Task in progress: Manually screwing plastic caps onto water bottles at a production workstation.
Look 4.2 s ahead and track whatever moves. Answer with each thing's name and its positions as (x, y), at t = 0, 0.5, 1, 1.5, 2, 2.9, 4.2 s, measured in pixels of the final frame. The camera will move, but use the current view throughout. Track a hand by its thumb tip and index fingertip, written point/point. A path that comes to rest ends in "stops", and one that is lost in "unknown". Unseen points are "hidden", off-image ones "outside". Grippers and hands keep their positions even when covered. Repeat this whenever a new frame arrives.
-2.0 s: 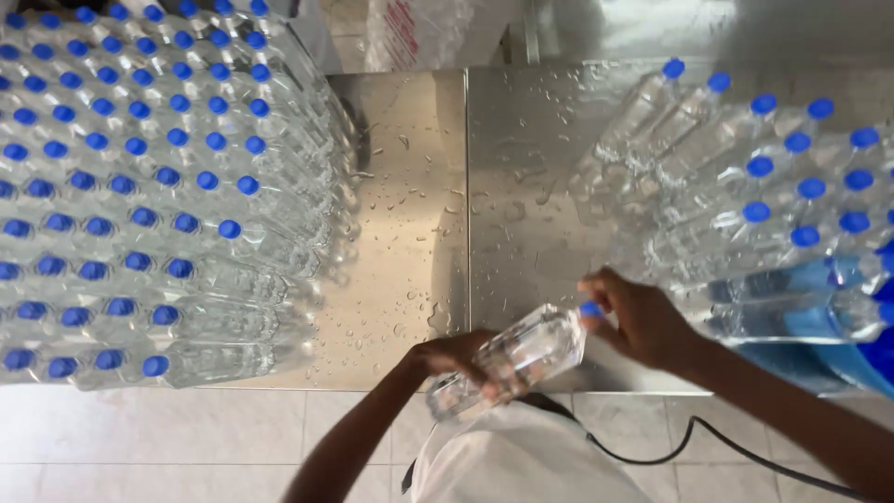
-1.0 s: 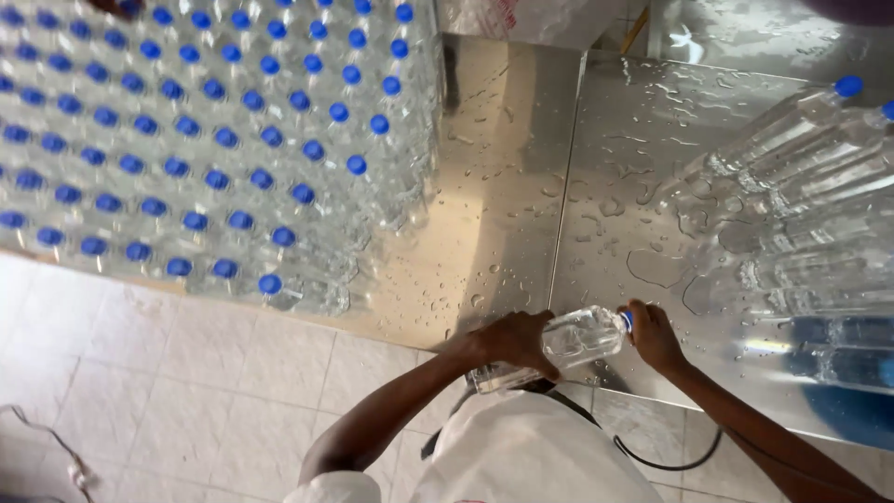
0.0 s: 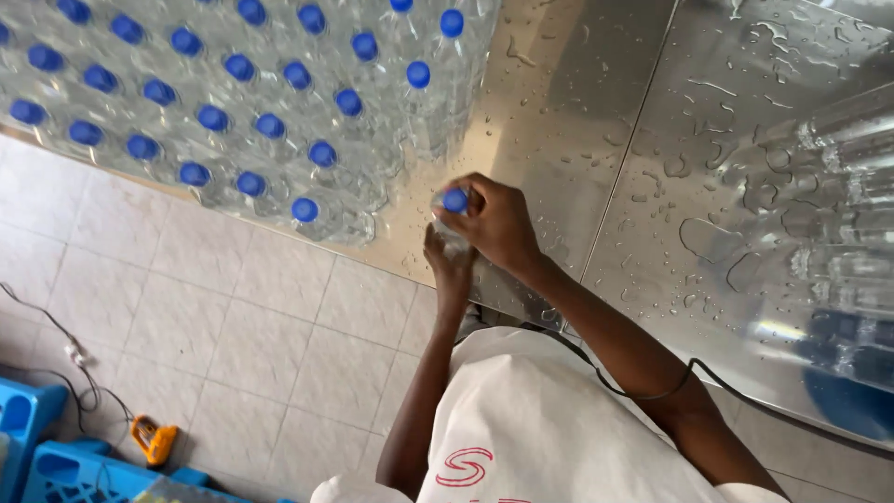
clear water bottle with blue cap: (451, 228) (409, 152) (416, 156) stops
clear water bottle with blue cap: hidden hidden hidden (884, 120) (831, 272) (690, 292) (719, 339)
left hand: (480, 243)/(430, 225) (421, 189)/(391, 183) (417, 199)/(390, 195) (530, 275)/(513, 261) (747, 316)/(772, 221) (707, 294)/(681, 286) (692, 363)/(701, 323)
right hand: (441, 212)/(448, 191) (547, 269)/(542, 262) (780, 236)/(805, 222) outside (841, 246)/(852, 229) (761, 281)/(744, 272) (790, 333)/(789, 300)

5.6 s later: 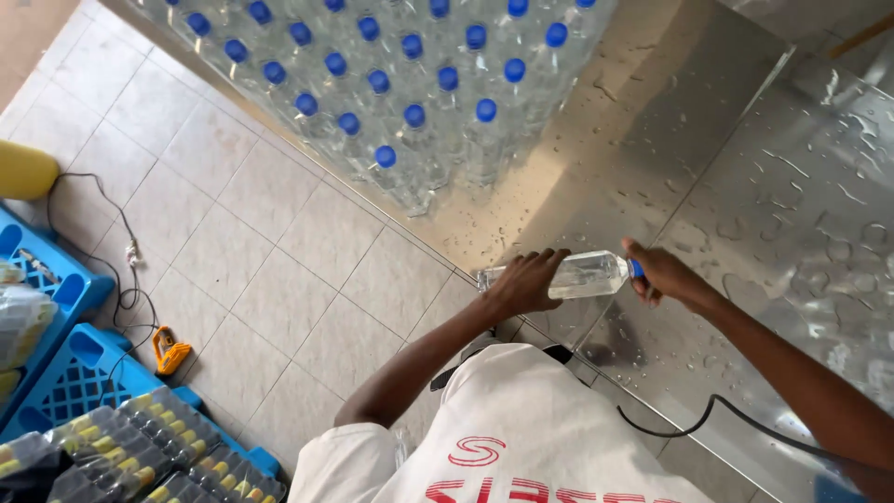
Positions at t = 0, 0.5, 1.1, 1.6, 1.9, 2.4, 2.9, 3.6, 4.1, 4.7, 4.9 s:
clear water bottle with blue cap: (566, 277) (459, 207) (459, 183) stops
clear water bottle: outside outside outside outside (888, 273) (723, 346) (702, 346) (777, 404) (686, 378) (608, 334) (583, 332)
blue plastic bottle cap: outside outside outside outside outside (863, 331) (807, 319) outside (814, 407) (693, 345) (661, 347)
left hand: (555, 303)/(570, 252) (476, 228)/(436, 214) (445, 222)/(437, 223) (524, 251)/(529, 240) (701, 317)/(693, 266) (714, 353)/(706, 325) (705, 359)/(692, 341) (712, 406)/(734, 388) (626, 378)/(653, 354) (602, 367)/(609, 306) (570, 359)/(592, 305)
right hand: (626, 247)/(633, 275) (452, 181)/(462, 166) (789, 285)/(801, 277) outside outside (818, 313)/(806, 308) (796, 395)/(783, 385) (862, 414)/(846, 391) (765, 429)/(790, 386) (678, 321)/(683, 351) (657, 317)/(671, 371)

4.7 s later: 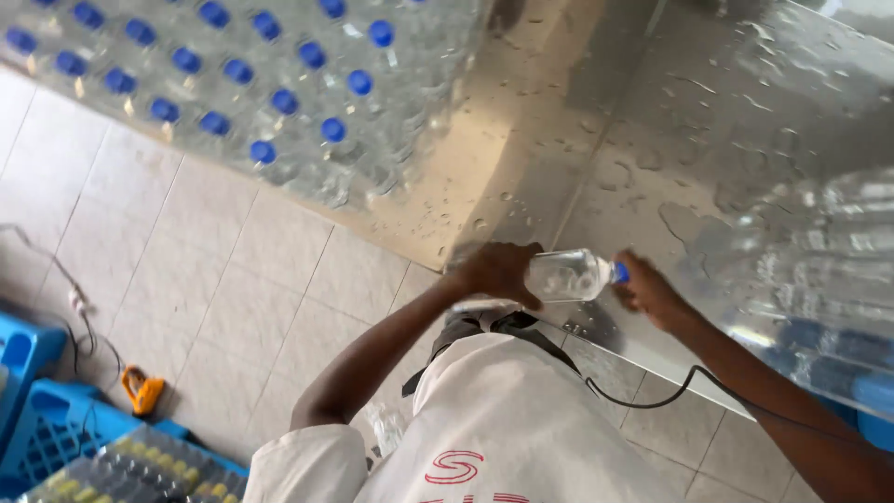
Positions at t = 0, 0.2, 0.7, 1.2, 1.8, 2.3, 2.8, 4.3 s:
clear water bottle: (545, 278) (521, 281) (528, 265) (596, 286) (651, 336) (621, 314) (554, 272) (315, 201)
blue plastic bottle cap: (619, 272) (591, 281) (613, 240) (708, 286) (774, 354) (726, 314) (630, 266) hidden
left hand: (543, 312)/(546, 250) (517, 310)/(532, 252) (512, 295)/(551, 258) (571, 318)/(606, 286) (623, 340)/(634, 333) (607, 313)/(620, 324) (553, 295)/(562, 241) (357, 202)/(315, 206)
right hand: (614, 252)/(623, 279) (591, 252)/(612, 301) (617, 260)/(613, 235) (679, 295)/(688, 274) (741, 363)/(737, 359) (715, 295)/(708, 331) (620, 248)/(629, 271) (646, 330)/(649, 313)

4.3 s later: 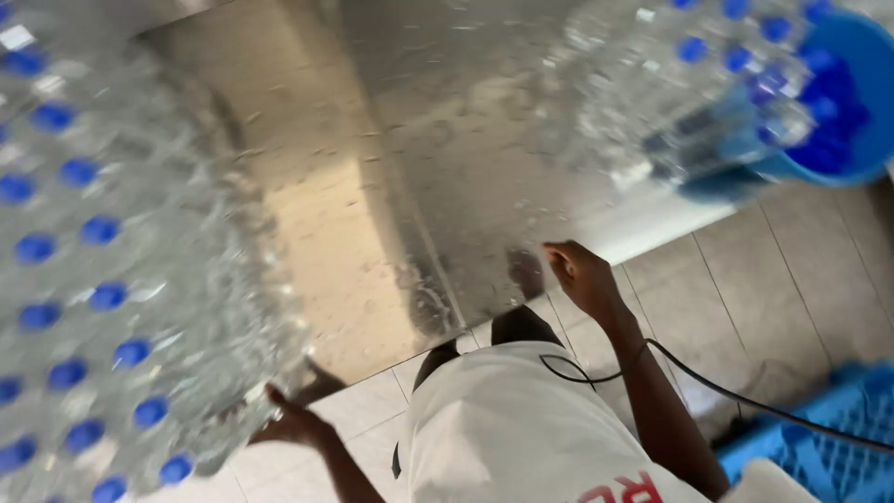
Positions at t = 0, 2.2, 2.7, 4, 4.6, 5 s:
clear water bottle: (230, 426) hidden (818, 190) outside outside outside
blue plastic bottle cap: hidden hidden (859, 179) outside outside outside
left hand: (268, 385)/(238, 424) (645, 188)/(597, 188) (807, 214)/(810, 170) outside outside outside
right hand: (556, 259)/(546, 245) (633, 160)/(650, 144) (864, 172)/(878, 173) outside outside outside

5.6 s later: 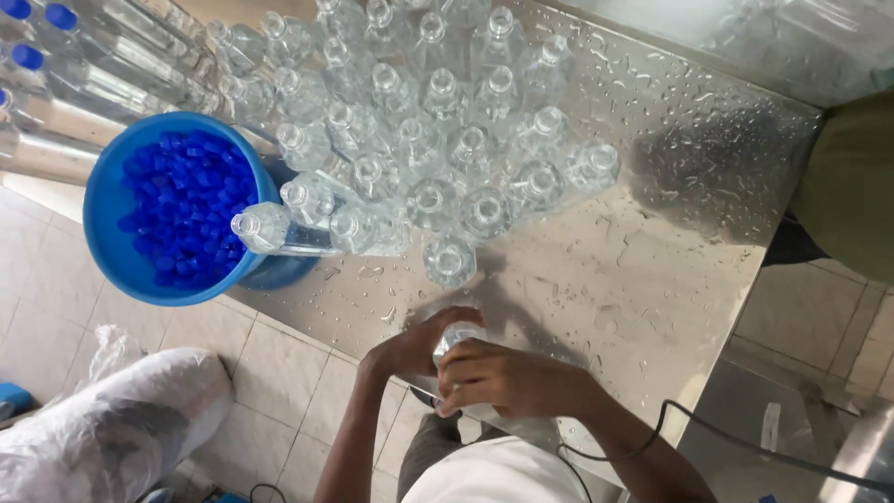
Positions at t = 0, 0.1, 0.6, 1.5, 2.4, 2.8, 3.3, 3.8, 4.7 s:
uncapped clear water bottle: (580, 175) (580, 175) (580, 175) (580, 175) (600, 370) (516, 451) (517, 458) (511, 432) (522, 289)
left hand: (458, 388)/(481, 318) (459, 377)/(476, 318) (449, 375)/(481, 322) (475, 379)/(451, 296) (453, 386)/(444, 367) (550, 463)/(554, 417) (538, 492)/(548, 439) (526, 453)/(523, 387) (466, 372)/(447, 309)
right hand: (471, 386)/(442, 410) (461, 383)/(434, 376) (483, 362)/(462, 365) (572, 203)/(643, 131) (579, 398)/(649, 338) (499, 478)/(548, 402) (482, 483)/(539, 404) (515, 441)/(571, 369) (513, 309)/(574, 274)

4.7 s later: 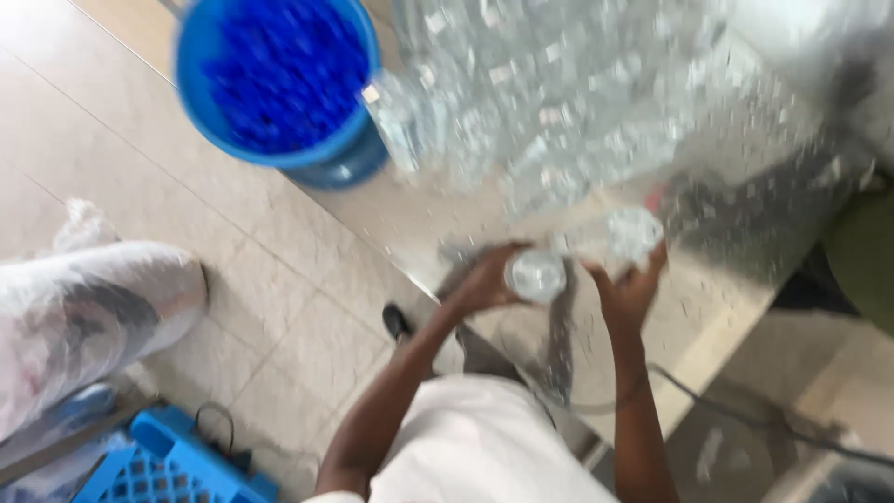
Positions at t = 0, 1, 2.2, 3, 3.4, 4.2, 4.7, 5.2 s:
clear water bottle: (532, 275) (126, 281) (114, 94) outside (14, 12) outside outside outside
blue plastic bottle cap: hidden (199, 245) (165, 122) (65, 48) (118, 60) outside outside outside
uncapped clear water bottle: (619, 238) (557, 233) (557, 233) (557, 233) (557, 233) hidden hidden hidden
left hand: (533, 307)/(532, 243) (178, 314)/(168, 248) (127, 138)/(163, 82) outside outside outside/(50, 1) outside outside
right hand: (586, 262)/(650, 244) (82, 281)/(82, 249) (19, 21)/(37, 30) outside outside outside outside outside

